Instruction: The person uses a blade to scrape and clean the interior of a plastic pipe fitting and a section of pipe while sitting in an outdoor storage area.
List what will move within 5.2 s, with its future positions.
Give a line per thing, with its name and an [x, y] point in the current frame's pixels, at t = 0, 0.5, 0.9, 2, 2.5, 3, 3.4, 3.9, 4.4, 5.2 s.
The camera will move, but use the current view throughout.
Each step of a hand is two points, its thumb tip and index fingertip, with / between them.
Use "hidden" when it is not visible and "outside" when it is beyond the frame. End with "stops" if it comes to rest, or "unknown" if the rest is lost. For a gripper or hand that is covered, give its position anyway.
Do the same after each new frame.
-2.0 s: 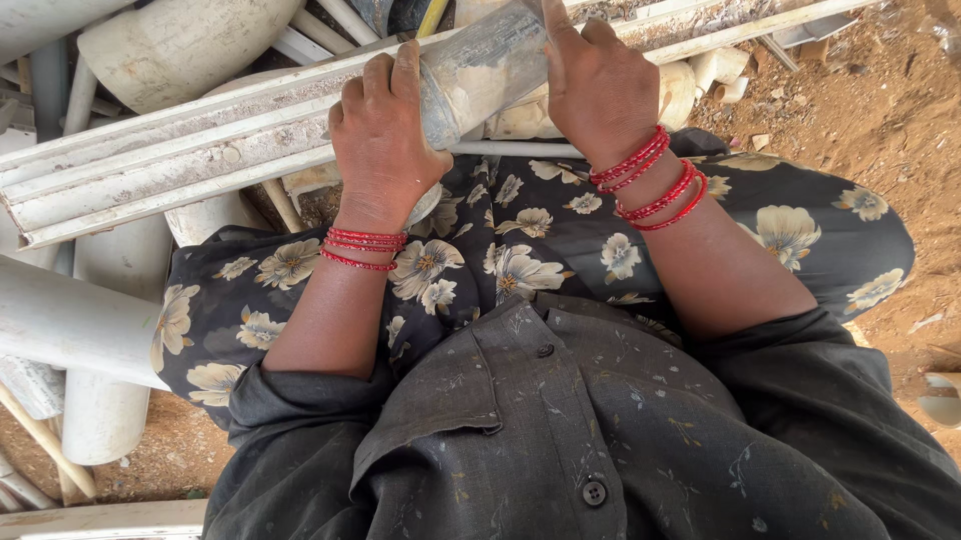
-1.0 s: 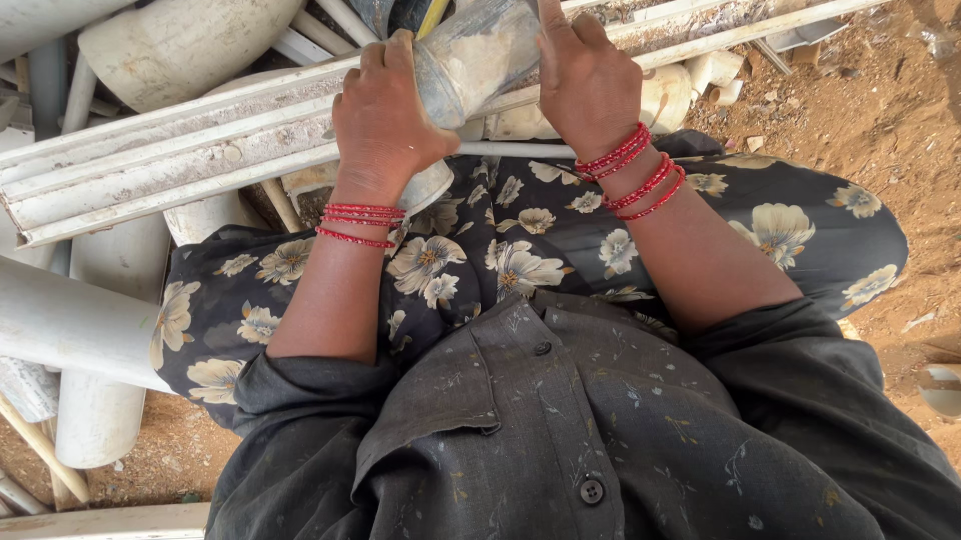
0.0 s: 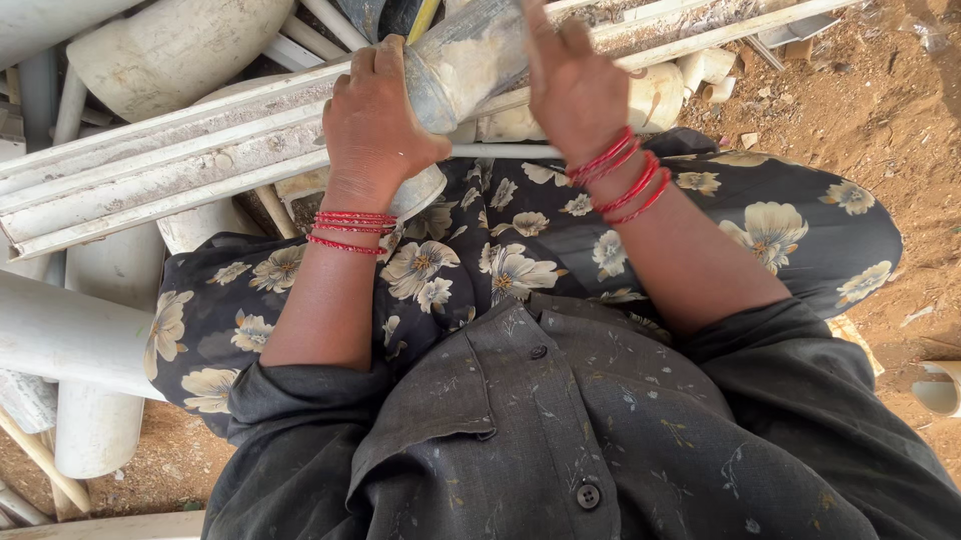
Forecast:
small knife: hidden hidden [535, 28] hidden hidden hidden hidden [515, 41] hidden hidden
left hand: [430, 138]/[390, 35] [434, 125]/[391, 16] [422, 129]/[414, 25] [438, 150]/[397, 46] [438, 142]/[389, 28] stops
right hand: [530, 47]/outside [492, 103]/[474, 42] [532, 35]/outside [535, 36]/outside [503, 94]/[497, 34] [509, 87]/[496, 41] [526, 50]/[524, 17] [519, 62]/[518, 13] [509, 81]/[504, 46] [537, 46]/outside

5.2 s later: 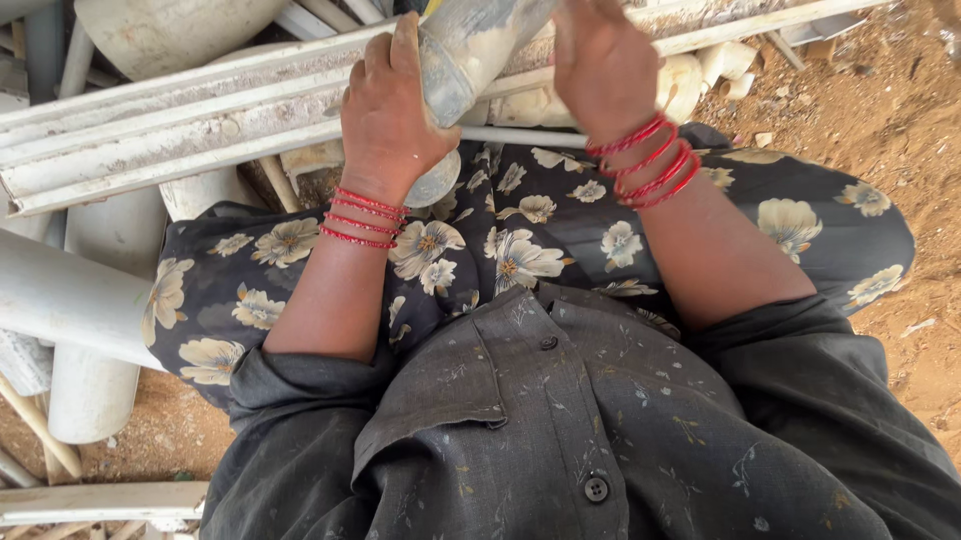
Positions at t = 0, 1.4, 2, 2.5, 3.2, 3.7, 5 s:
left hand: [449, 126]/[405, 12] [456, 138]/[408, 32] [470, 140]/[412, 35] [424, 124]/[417, 10] [431, 120]/[410, 16] [428, 127]/[408, 20] [417, 122]/[401, 25]
right hand: [549, 31]/outside [527, 69]/[513, 2] [565, 16]/outside [560, 69]/[567, 7] [515, 88]/[504, 19] [529, 63]/outside [526, 102]/[513, 34]

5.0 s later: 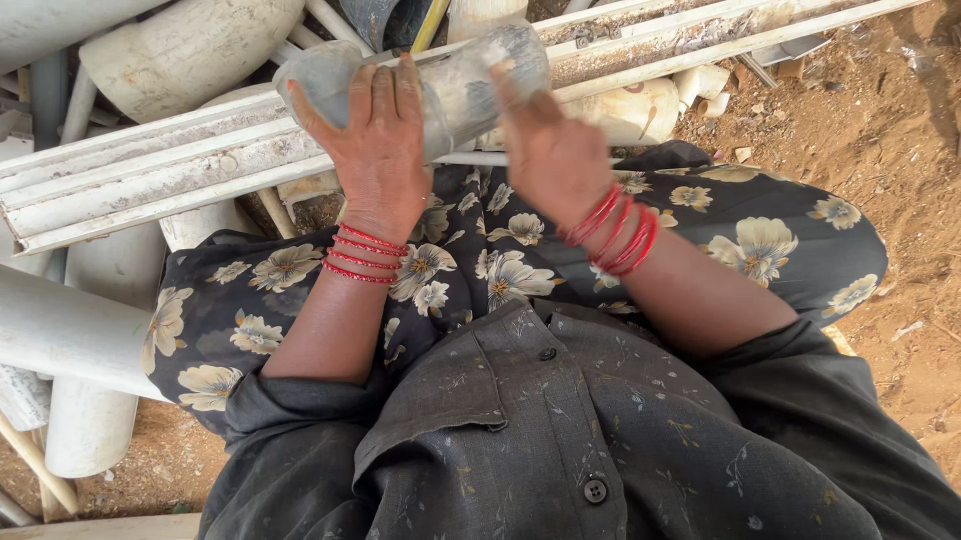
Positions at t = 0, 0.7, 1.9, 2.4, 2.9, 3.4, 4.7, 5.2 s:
grey plastic elbow pipe fitting: [420, 102] [422, 105] [420, 107] [416, 96] [407, 103] [406, 103] [402, 120] [403, 122]
small knife: [495, 93] [491, 93] [539, 47] [460, 138] [511, 44] [463, 96] [482, 82] [491, 80]
left hand: [413, 147]/[398, 58] [436, 154]/[402, 59] [436, 149]/[408, 63] [434, 135]/[411, 52] [456, 160]/[387, 50] [406, 127]/[396, 58] [430, 138]/[402, 64] [418, 117]/[419, 58]
right hand: [516, 127]/[502, 65] [508, 126]/[508, 65] [539, 74]/[545, 10] [472, 171]/[476, 122] [518, 82]/[516, 51] [480, 143]/[472, 86] [498, 121]/[484, 71] [522, 104]/[506, 64]

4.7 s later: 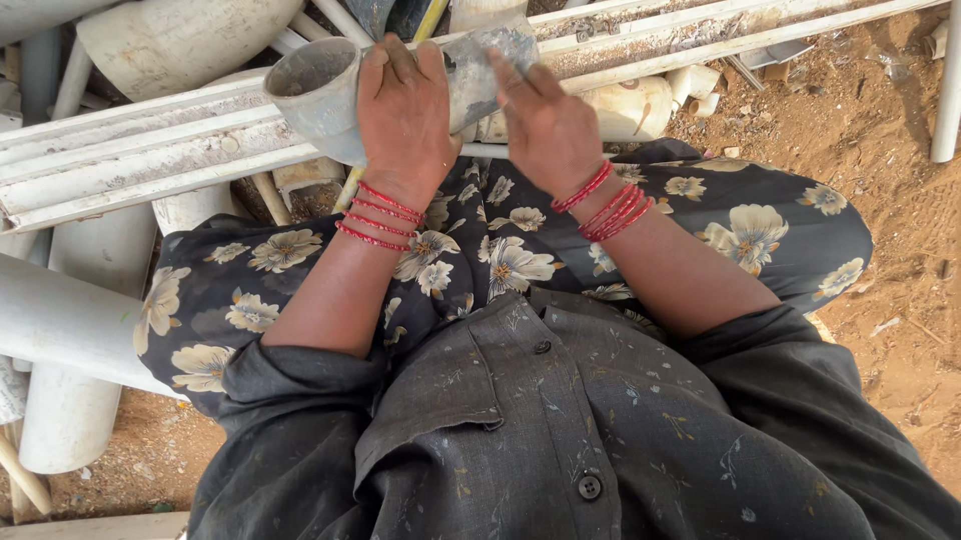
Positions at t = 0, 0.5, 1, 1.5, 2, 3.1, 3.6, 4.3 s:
grey plastic elbow pipe fitting: [408, 102] [410, 104] [408, 95] [413, 93] [430, 80] [450, 70] [456, 69] [459, 70]
small knife: [493, 66] [501, 64] [510, 55] [520, 46] [525, 37] [486, 91] [488, 98] [495, 78]
left hand: [436, 122]/[411, 44] [425, 100]/[429, 38] [428, 110]/[428, 39] [389, 38]/outside [427, 75]/[392, 115] [428, 106]/outside [436, 108]/outside [436, 114]/[378, 1]
right hand: [507, 106]/[495, 55] [532, 90]/[518, 48] [586, 53]/[582, 12] [531, 83]/[517, 26] [525, 68]/[523, 3] [497, 112]/[491, 56] [497, 121]/[492, 72] [496, 113]/[491, 57]

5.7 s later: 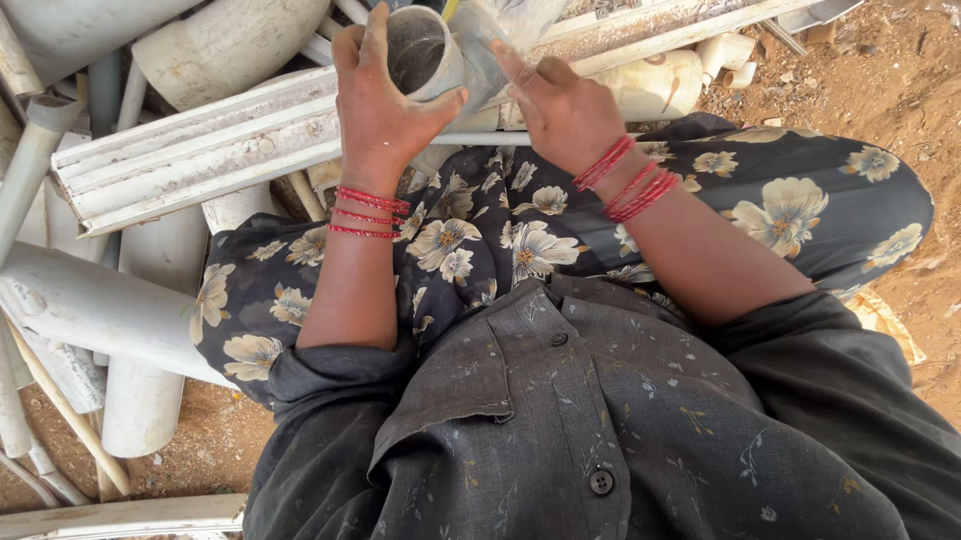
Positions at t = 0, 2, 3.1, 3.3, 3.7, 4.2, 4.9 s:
grey plastic elbow pipe fitting: [463, 57] [331, 18] outside [251, 19] [274, 10] [289, 14] [307, 1]
small knife: [499, 66] [625, 14] [554, 51] [526, 103] [491, 101] [478, 106] [459, 157]
left hand: [456, 89]/[376, 3] outside [256, 8]/outside [240, 33]/outside [255, 33]/outside [266, 36]/outside [331, 33]/outside
right hand: [537, 81]/[527, 52] [580, 47]/[591, 7] [544, 104]/[558, 62] [530, 148]/[531, 96] [490, 128]/[476, 88] [493, 147]/[478, 80] [467, 163]/[448, 140]

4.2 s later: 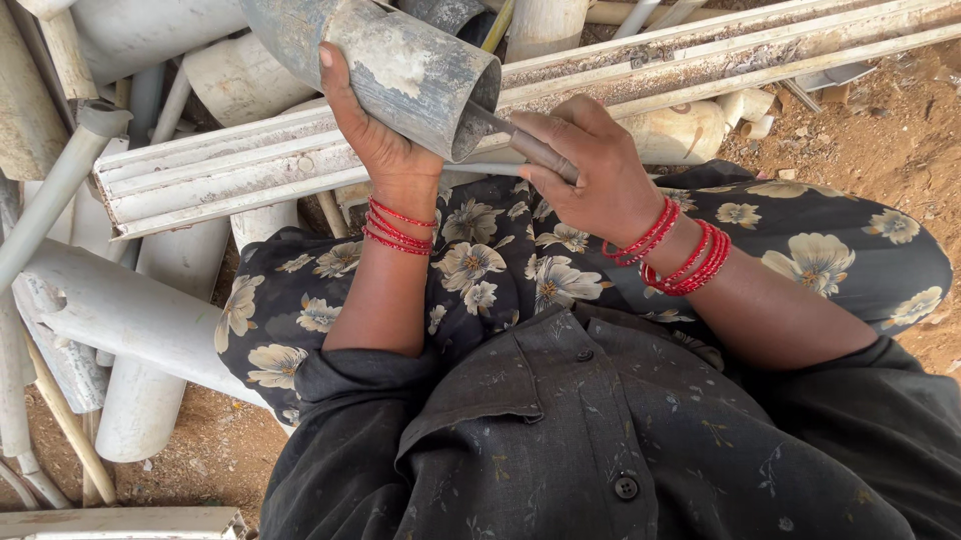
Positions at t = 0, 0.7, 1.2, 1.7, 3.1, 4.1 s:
grey plastic elbow pipe fitting: [345, 45] [364, 34] [365, 41] [410, 47] [427, 50] [382, 71]
small knife: [514, 135] [490, 181] [471, 170] [473, 185] [478, 176] [498, 161]
left hand: [326, 63]/[363, 14] [385, 63]/[385, 30] [365, 52]/[393, 30] [391, 82]/[423, 54] [406, 84]/[437, 60] [384, 78]/[406, 60]
right hand: [524, 173]/[516, 112] [497, 186]/[481, 165] [495, 195]/[472, 163] [484, 190]/[470, 182] [493, 189]/[469, 157] [517, 186]/[495, 147]

